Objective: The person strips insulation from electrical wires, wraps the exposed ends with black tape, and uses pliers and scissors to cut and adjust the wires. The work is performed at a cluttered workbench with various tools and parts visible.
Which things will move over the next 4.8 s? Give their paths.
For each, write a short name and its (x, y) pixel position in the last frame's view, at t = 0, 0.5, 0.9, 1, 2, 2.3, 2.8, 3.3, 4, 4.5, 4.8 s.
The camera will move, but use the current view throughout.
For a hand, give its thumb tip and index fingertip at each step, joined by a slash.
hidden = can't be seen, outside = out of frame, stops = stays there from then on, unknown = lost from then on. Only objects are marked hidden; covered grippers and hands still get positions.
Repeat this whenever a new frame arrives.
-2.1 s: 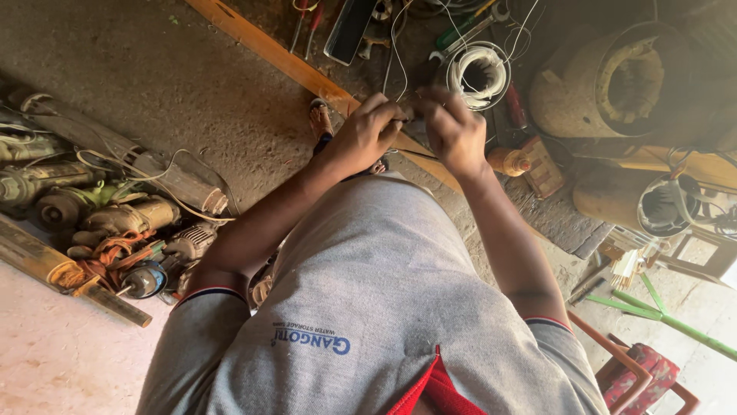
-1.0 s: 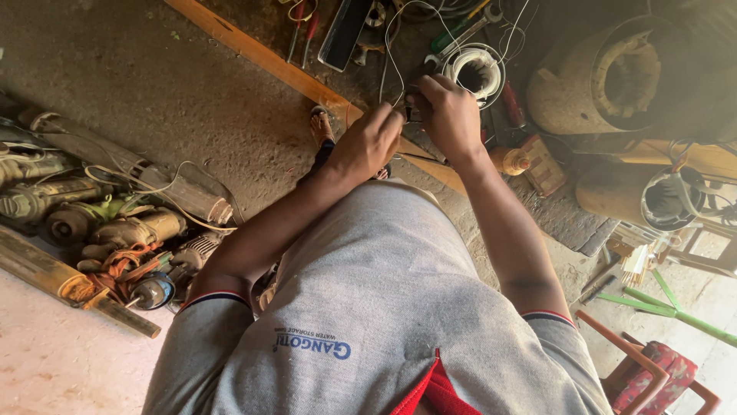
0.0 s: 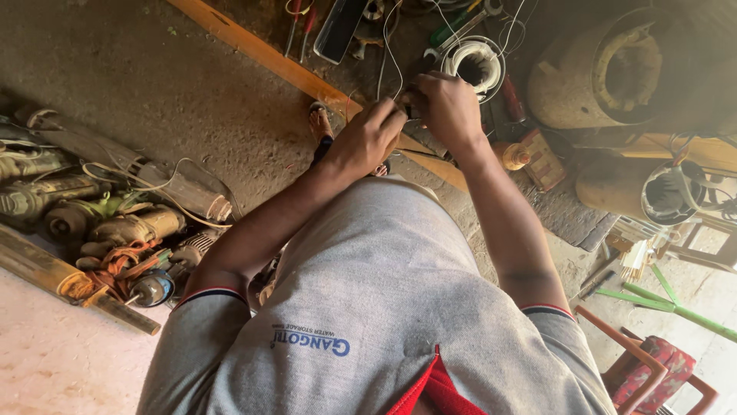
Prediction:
dark power cable: (380, 78) (376, 152) (381, 73) (378, 75) (379, 74) (379, 153) (387, 69) (382, 152) (386, 73) (378, 159) (385, 70)
translucent insulating tape strip: (401, 138) (409, 138) (410, 107) (410, 96) (412, 88) (409, 129) (416, 102) (414, 138) (421, 101) (414, 123) (414, 117)
left hand: (400, 124)/(401, 113) (400, 120)/(402, 119) (399, 119)/(399, 105) (404, 122)/(400, 107) (403, 117)/(403, 105) (406, 119)/(404, 115) (406, 123)/(406, 105) (406, 117)/(409, 115) (414, 121)/(410, 107) (405, 117)/(404, 106) (404, 118)/(403, 97)
right hand: (409, 91)/(412, 80) (411, 129)/(409, 117) (413, 87)/(416, 80) (412, 82)/(414, 70) (415, 78)/(415, 69) (422, 119)/(416, 101) (424, 87)/(423, 79) (420, 129)/(416, 115) (425, 83)/(428, 71) (425, 121)/(421, 100) (423, 103)/(422, 87)

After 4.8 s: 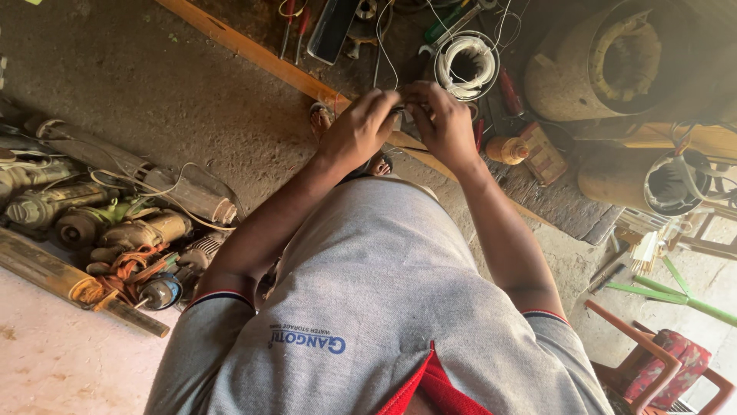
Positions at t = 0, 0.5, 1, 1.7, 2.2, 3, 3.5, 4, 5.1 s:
white stator lead wires: (437, 93) (434, 93) (420, 110) (438, 89) hidden hidden (434, 96) hidden hidden
dark power cable: (375, 71) (369, 158) (381, 76) (374, 70) (372, 76) (376, 79) (367, 158) (370, 80) (370, 75)
translucent insulating tape strip: (405, 116) (395, 130) (413, 120) (407, 132) (399, 94) (406, 76) (403, 79) (400, 82) (399, 90)
left hand: (397, 118)/(394, 98) (394, 112)/(395, 107) (398, 119)/(397, 116) (398, 117)/(394, 110) (401, 119)/(400, 107) (399, 120)/(397, 107) (396, 123)/(397, 118) (399, 121)/(396, 111) (404, 119)/(398, 109)
right hand: (415, 102)/(412, 86) (405, 123)/(404, 118) (431, 80)/(424, 68) (404, 111)/(403, 101) (409, 90)/(407, 74) (409, 82)/(411, 74) (404, 128)/(405, 120) (409, 86)/(406, 74) (414, 87)/(412, 74)

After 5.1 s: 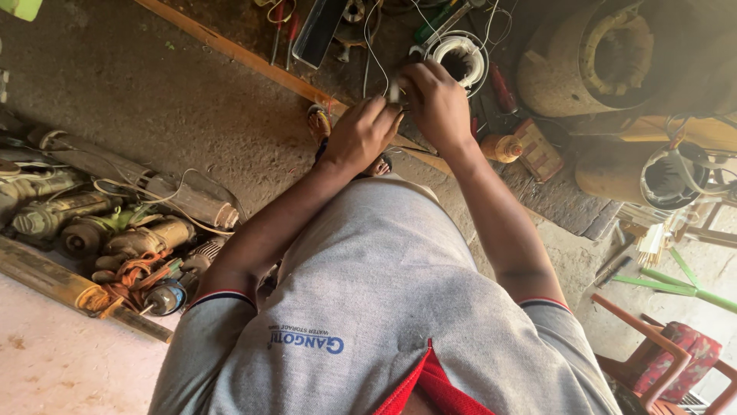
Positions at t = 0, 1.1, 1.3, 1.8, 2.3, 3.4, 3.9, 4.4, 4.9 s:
white stator lead wires: hidden (413, 106) (430, 103) (432, 104) (433, 104) (435, 102) (433, 103) stops
dark power cable: (365, 78) (367, 78) (366, 160) (372, 85) (371, 160) (373, 164) (376, 85) (375, 86) (376, 161)
translucent insulating tape strip: (394, 92) (408, 133) (402, 144) (405, 100) (404, 138) (408, 142) (405, 99) (416, 88) (413, 130)
left hand: (400, 121)/(394, 111) (400, 121)/(399, 116) (396, 122)/(400, 124) (400, 129)/(400, 111) (398, 120)/(403, 120) (399, 118)/(404, 117) (401, 126)/(402, 113) (402, 126)/(409, 109) (411, 113)/(412, 112)
right hand: (409, 89)/(406, 75) (414, 104)/(411, 87) (410, 131)/(405, 120) (414, 98)/(406, 85) (414, 131)/(407, 121) (417, 128)/(410, 119) (412, 91)/(410, 84) (420, 68)/(427, 63) (410, 130)/(412, 127)

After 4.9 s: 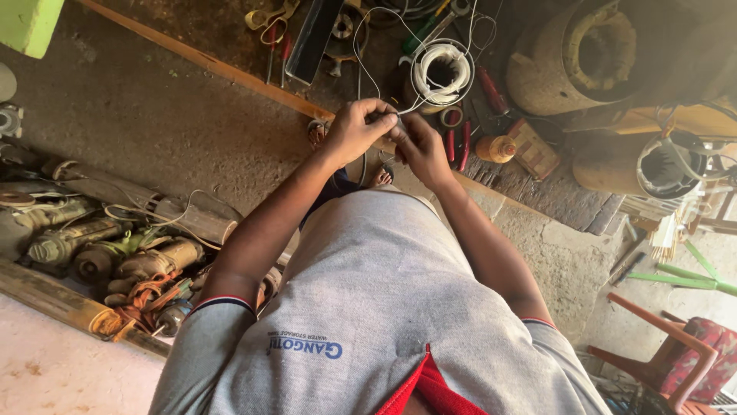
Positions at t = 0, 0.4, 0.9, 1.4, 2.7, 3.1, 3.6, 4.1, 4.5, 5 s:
white stator lead wires: (411, 107) (408, 102) (405, 104) hidden (396, 106) (396, 107) (396, 109) (401, 111) (405, 113) (407, 109)
dark power cable: (364, 166) (362, 162) (363, 171) (355, 83) (351, 85) (359, 163) (354, 89) (357, 164) (357, 90) (358, 169)
translucent insulating tape strip: (397, 133) (414, 157) hidden hidden hidden hidden hidden hidden hidden hidden
right hand: (394, 132)/(396, 130) (402, 157)/(405, 143) (408, 110)/(405, 103) (403, 98)/(394, 85) (402, 94)/(397, 85) (402, 120)/(402, 109) (406, 100)/(395, 92) (407, 117)/(400, 101) (409, 95)/(402, 85) (410, 116)/(399, 105)

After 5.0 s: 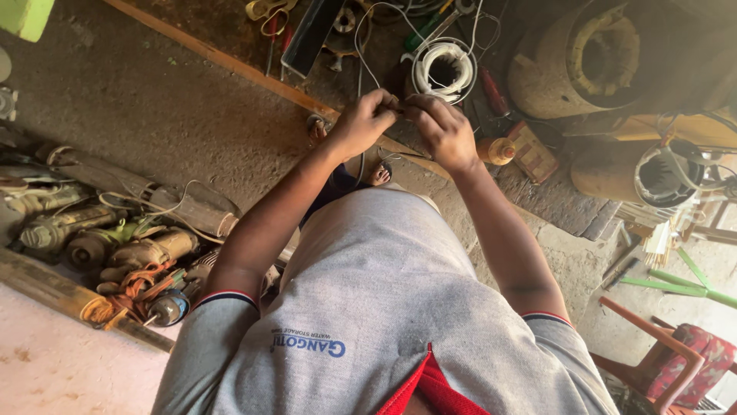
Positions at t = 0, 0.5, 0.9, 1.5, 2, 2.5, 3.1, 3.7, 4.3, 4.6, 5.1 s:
black electrical tape roll: (457, 114) (457, 114) (457, 114) (457, 114) (457, 114) (434, 113) (375, 152) (353, 129) (349, 122) (351, 100) (349, 97)
white stator lead wires: (414, 111) (416, 106) (418, 103) (421, 104) (415, 95) (387, 104) (386, 108) (386, 109) (387, 101) (408, 94) (396, 97)
dark power cable: (362, 168) (357, 90) (366, 166) (365, 173) (361, 171) (361, 158) (344, 94) (351, 181) (352, 174) stops
left hand: (394, 114)/(395, 111) (397, 120)/(394, 108) (404, 108)/(402, 111) (413, 104)/(400, 110) (400, 101)/(392, 96) (354, 134)/(354, 120) (372, 150)/(368, 141) (354, 130)/(351, 111) (350, 117)/(354, 110) (358, 112)/(346, 118) (359, 113)/(352, 112)
right hand: (417, 118)/(407, 106) (411, 96)/(400, 87) (414, 125)/(413, 117) (412, 119)/(410, 125) (415, 147)/(423, 142) (432, 126)/(434, 116) (386, 166)/(388, 159) (364, 143)/(367, 134) (371, 135)/(365, 124) (372, 114)/(381, 101) (372, 132)/(385, 111)

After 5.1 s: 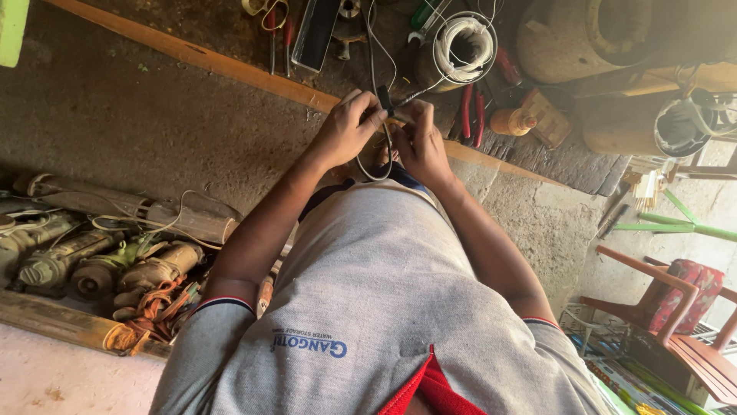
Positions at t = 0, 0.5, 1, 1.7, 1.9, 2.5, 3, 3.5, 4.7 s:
black electrical tape roll: (385, 100) (399, 94) (398, 113) (395, 96) (406, 118) (395, 88) (405, 87) (413, 115) (405, 95)
white stator lead wires: (421, 92) (442, 83) (418, 95) (423, 94) (422, 95) (426, 86) (422, 89) (422, 84) (423, 92)
left hand: (385, 112)/(376, 111) (388, 118)/(379, 121) (388, 105)/(379, 106) (394, 104)/(385, 105) (392, 106)/(385, 105) (398, 101)/(387, 105) (398, 105)/(386, 106) (393, 97)/(384, 96) (408, 100)/(390, 109)
right hand: (398, 130)/(411, 107) (409, 113)/(418, 98) (409, 117)/(419, 112) (407, 121)/(418, 115) (422, 117)/(434, 110) (410, 122)/(419, 115) (419, 104)/(428, 94) (425, 98)/(436, 92) (428, 115)/(438, 107)

